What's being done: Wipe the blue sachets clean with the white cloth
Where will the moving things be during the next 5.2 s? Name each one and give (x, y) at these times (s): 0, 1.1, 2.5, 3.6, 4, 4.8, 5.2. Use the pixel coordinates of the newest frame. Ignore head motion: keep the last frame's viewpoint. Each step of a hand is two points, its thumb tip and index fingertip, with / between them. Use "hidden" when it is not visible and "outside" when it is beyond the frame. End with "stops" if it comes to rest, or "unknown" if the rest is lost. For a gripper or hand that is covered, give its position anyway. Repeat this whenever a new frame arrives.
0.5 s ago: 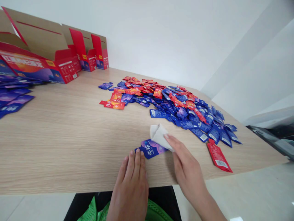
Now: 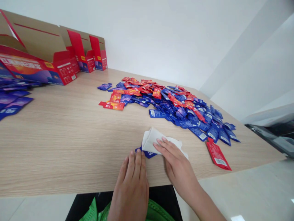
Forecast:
white cloth: (160, 143) (166, 140) (163, 137) (147, 147) (174, 134) (174, 134) (142, 155)
blue sachet: (150, 152) (151, 148) (152, 148) (157, 138) (153, 146) (153, 146) (155, 141)
right hand: (169, 157)/(153, 144) (173, 152)/(160, 141) (174, 149)/(163, 138) (155, 159)/(139, 149) (180, 143)/(171, 134) (178, 143)/(169, 134) (157, 161)/(141, 151)

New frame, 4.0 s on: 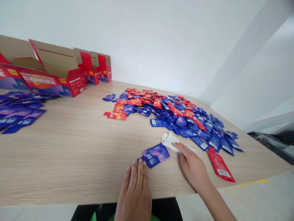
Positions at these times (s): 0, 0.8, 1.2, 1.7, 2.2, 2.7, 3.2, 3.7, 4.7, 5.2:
white cloth: (175, 144) (175, 143) (144, 165) (175, 143) (149, 158) (170, 145) (162, 146) (145, 160) (150, 155) (166, 145)
blue sachet: (155, 155) (155, 156) (156, 151) (154, 155) (157, 146) (154, 156) (152, 158) (157, 147) (155, 152) (154, 155)
right hand: (181, 153)/(173, 143) (179, 153)/(170, 144) (159, 171)/(143, 160) (180, 153)/(172, 144) (159, 169)/(144, 159) (180, 152)/(171, 143) (170, 156)/(158, 147) (161, 167)/(146, 156) (160, 161)/(145, 154) (177, 153)/(167, 143)

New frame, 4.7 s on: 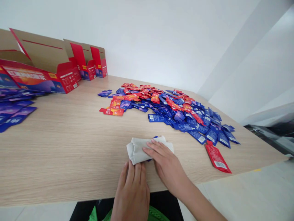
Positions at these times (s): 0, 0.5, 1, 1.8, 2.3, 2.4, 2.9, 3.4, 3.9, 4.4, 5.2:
white cloth: (148, 150) (164, 140) (167, 137) (169, 136) (144, 151) (152, 145) (151, 145) (172, 137) (144, 150) (164, 140) (145, 145)
blue sachet: (153, 147) (151, 150) (151, 150) (152, 150) (154, 138) (149, 155) (149, 156) (152, 149) (154, 139) (152, 150) (156, 143)
right hand: (158, 156)/(143, 150) (174, 147)/(165, 137) (174, 145)/(163, 136) (176, 144)/(165, 136) (157, 157)/(141, 151) (162, 151)/(148, 145) (166, 152)/(153, 143) (180, 144)/(170, 136) (155, 159)/(140, 150) (175, 146)/(165, 136) (149, 157)/(140, 149)

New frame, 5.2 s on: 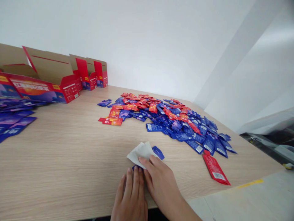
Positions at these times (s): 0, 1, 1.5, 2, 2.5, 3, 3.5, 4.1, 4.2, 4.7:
white cloth: (143, 156) (157, 148) (143, 160) (168, 149) (149, 155) (149, 155) (168, 145) (160, 147) (164, 146) (141, 158)
blue sachet: (154, 154) (148, 162) (155, 154) (150, 160) (147, 163) (147, 162) (150, 159) (149, 161) (150, 159) (154, 154)
right hand: (147, 168)/(138, 160) (160, 157)/(154, 150) (149, 171)/(139, 163) (170, 154)/(164, 147) (154, 166)/(145, 158) (155, 165)/(147, 157) (170, 150)/(165, 145) (164, 154)/(158, 148) (167, 153)/(161, 147) (149, 168)/(140, 161)

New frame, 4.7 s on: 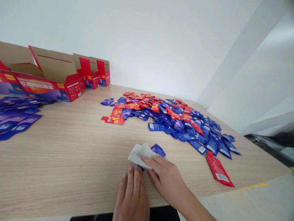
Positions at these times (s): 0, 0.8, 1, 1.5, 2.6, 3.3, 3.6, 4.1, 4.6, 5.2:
white cloth: (143, 157) (149, 153) (164, 143) (143, 158) (166, 142) (160, 144) (165, 150) (159, 144) (141, 163) (171, 142)
blue sachet: (156, 153) (149, 161) (152, 157) (156, 153) (151, 158) (151, 158) (152, 158) (151, 159) (155, 153) (152, 158)
left hand: (144, 191)/(142, 172) (143, 191)/(142, 172) (144, 190)/(141, 171) (144, 191)/(141, 173) (145, 191)/(142, 172) (145, 191)/(142, 172) (145, 191)/(142, 172) (145, 191)/(142, 172) (143, 192)/(142, 174) (142, 180)/(143, 162)
right hand: (151, 167)/(142, 160) (155, 163)/(146, 156) (167, 150)/(161, 144) (150, 168)/(141, 161) (169, 149)/(163, 143) (165, 152)/(159, 146) (165, 151)/(160, 145) (165, 151)/(159, 145) (149, 172)/(139, 164) (174, 147)/(170, 142)

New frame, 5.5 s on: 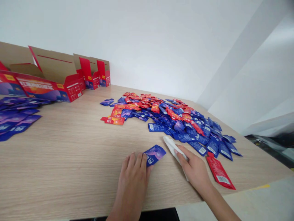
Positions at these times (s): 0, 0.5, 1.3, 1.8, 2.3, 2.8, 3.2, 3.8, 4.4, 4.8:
white cloth: (175, 153) (174, 160) (159, 149) (169, 154) (141, 169) (167, 147) (139, 166) (170, 155) (162, 144) (143, 164)
blue sachet: (153, 156) (150, 161) (149, 162) (153, 158) (153, 158) (151, 160) (153, 157) (151, 161) (151, 160) (154, 155)
left hand: (147, 164)/(147, 156) (137, 165)/(140, 158) (154, 195)/(146, 175) (153, 196)/(146, 175) (154, 200)/(149, 177) (153, 197)/(147, 176) (153, 200)/(148, 178) (152, 197)/(147, 176) (152, 196)/(147, 176) (152, 198)/(147, 179)
right hand: (177, 151)/(173, 146) (175, 154)/(169, 147) (165, 158)/(158, 151) (172, 158)/(167, 146) (152, 176)/(142, 166) (171, 155)/(166, 147) (149, 175)/(140, 166) (170, 157)/(165, 147) (167, 151)/(161, 145) (150, 175)/(141, 167)

